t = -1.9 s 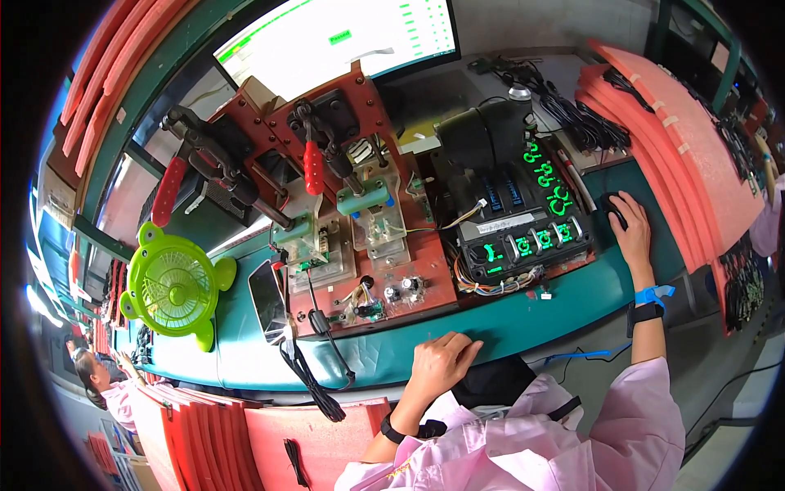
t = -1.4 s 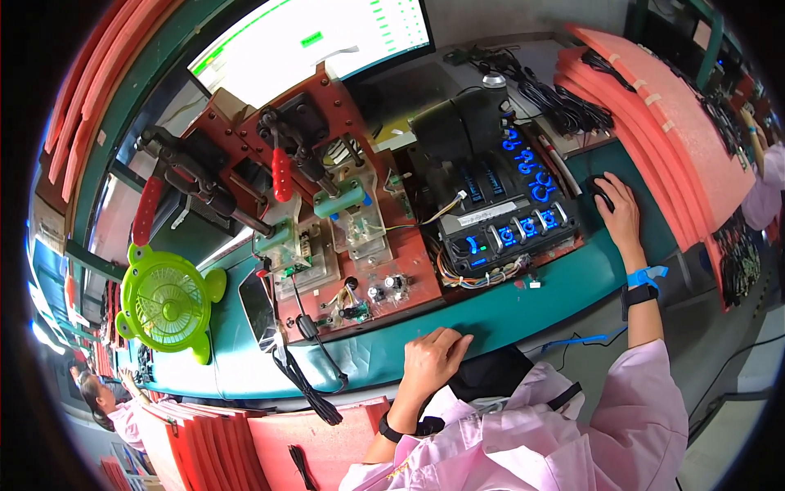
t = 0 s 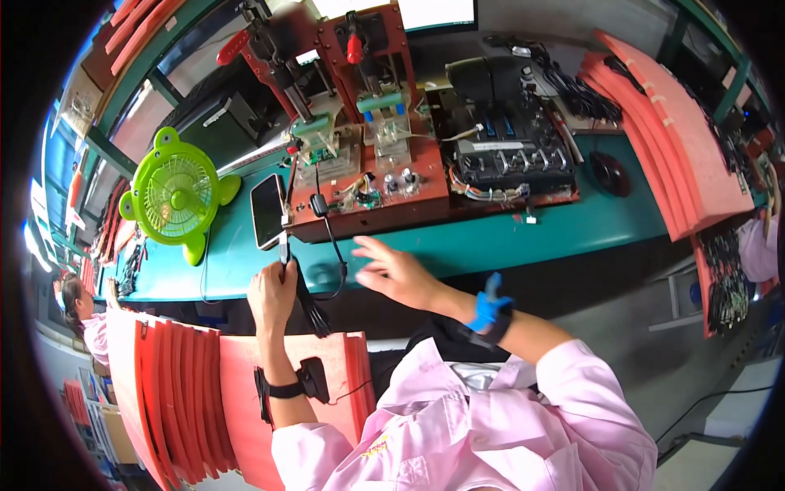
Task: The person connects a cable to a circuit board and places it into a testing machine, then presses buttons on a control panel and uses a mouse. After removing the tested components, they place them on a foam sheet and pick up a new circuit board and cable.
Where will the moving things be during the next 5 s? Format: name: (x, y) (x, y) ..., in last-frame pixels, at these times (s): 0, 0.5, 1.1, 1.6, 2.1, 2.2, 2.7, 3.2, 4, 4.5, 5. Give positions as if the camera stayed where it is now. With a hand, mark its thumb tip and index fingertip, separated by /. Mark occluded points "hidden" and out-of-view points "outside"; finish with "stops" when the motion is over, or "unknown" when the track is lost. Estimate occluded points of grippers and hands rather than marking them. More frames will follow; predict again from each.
green circuit board with black USB cable: (320, 209) (321, 221) (325, 211) (350, 192) (295, 420) (309, 467) (342, 471) (334, 461) (286, 389) stops
left hand: (299, 271)/(286, 283) (250, 57)/(240, 30) (281, 184)/(280, 158) (320, 157)/(310, 128) (239, 447)/(216, 437) outside outside (347, 485)/outside (353, 321)/(348, 334) (509, 262)/(504, 263) (528, 287)/(509, 271)
right hand: (360, 274)/(357, 245) (360, 288)/(349, 279) (358, 279)/(345, 265) (369, 266)/(357, 250) (394, 387)/(391, 398) (394, 413)/(386, 412) (315, 388)/(301, 389) (307, 371)/(289, 373) (424, 264)/(427, 255) (742, 185)/(743, 188) (723, 163)/(726, 161)

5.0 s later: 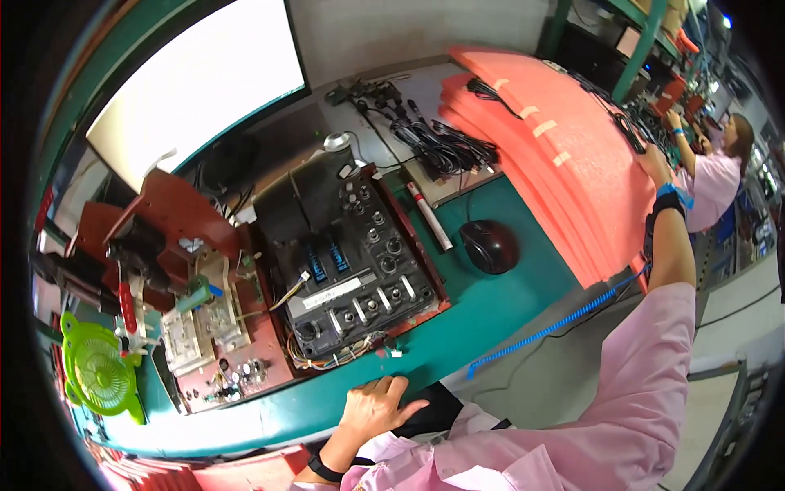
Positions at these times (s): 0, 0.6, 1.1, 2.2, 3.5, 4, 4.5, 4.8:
green circuit board with black USB cable: (628, 129) (585, 249) outside (672, 101) (602, 136) stops
green circuit board with black USB cable: hidden hidden hidden hidden (416, 103) (470, 35) (474, 410) outside
left hand: (423, 400)/(399, 390) (393, 427)/(385, 368) outside/(180, 472) (419, 369)/(415, 368) (380, 412)/(375, 408) (383, 412)/(380, 408) (400, 454)/(386, 401) (262, 490)/(229, 471)

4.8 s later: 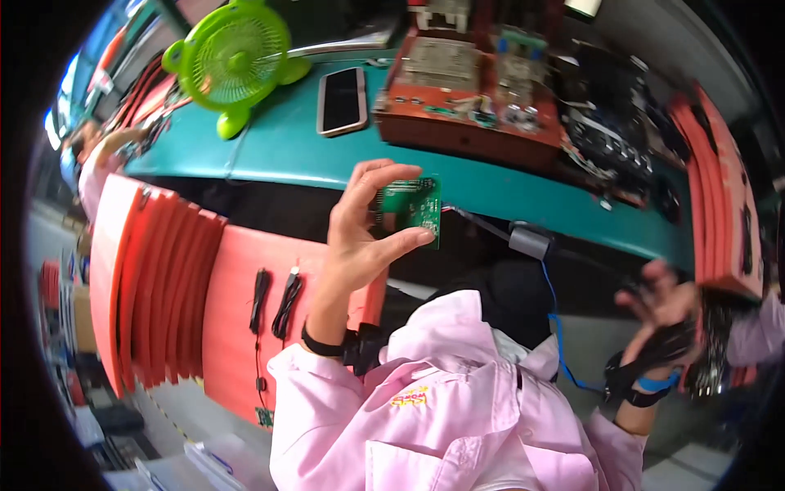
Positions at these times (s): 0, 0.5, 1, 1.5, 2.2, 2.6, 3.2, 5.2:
green circuit board with black USB cable: (530, 241) (427, 222) (412, 192) (437, 101) (429, 118) (417, 120) (434, 107) (443, 123)
left hand: (426, 232)/(417, 178) (402, 158)/(422, 142) (373, 175)/(392, 97) (425, 68)/(438, 57) outside outside (403, 300)/(418, 317) (310, 140)/(312, 135)
right hand: (691, 339)/(676, 319) (409, 291)/(417, 301) (415, 220)/(401, 237) (441, 156)/(410, 136) (421, 184)/(404, 180) (400, 206)/(396, 209) (421, 207)/(416, 202) (402, 208)/(391, 195)

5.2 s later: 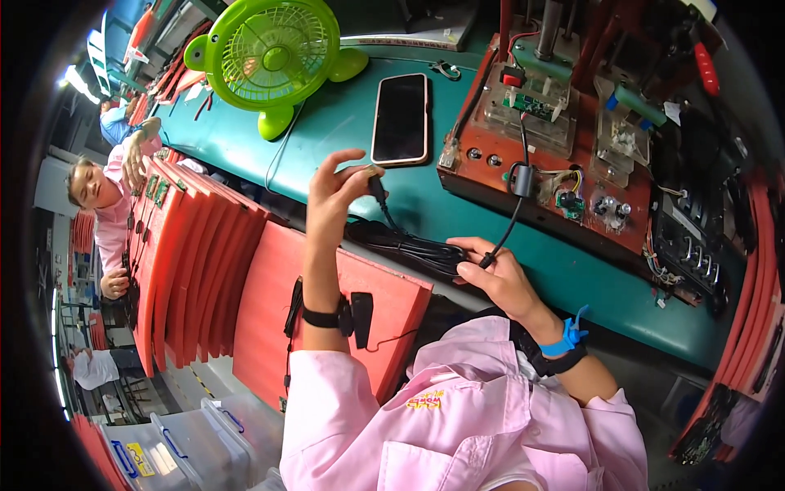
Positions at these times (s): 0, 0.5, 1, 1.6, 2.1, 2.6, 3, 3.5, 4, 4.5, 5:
green circuit board with black USB cable: (521, 184) (523, 183) (502, 180) (504, 183) (499, 169) (519, 180) stops
left hand: (363, 170)/(365, 161) (404, 196)/(393, 179) (431, 194)/(417, 185) (358, 182)/(382, 187) (381, 184)/(397, 188) (478, 156)/(466, 152) (460, 146)/(448, 144) (463, 150)/(463, 148) (474, 155)/(465, 154) (478, 154)/(474, 151) (470, 162)/(461, 151)
right hand: (457, 268)/(448, 243) (475, 254)/(466, 219) (475, 250)/(482, 232) (482, 270)/(477, 249) (444, 229)/(430, 228) (495, 285)/(493, 279) (502, 290)/(496, 287) (499, 298)/(493, 291) stops

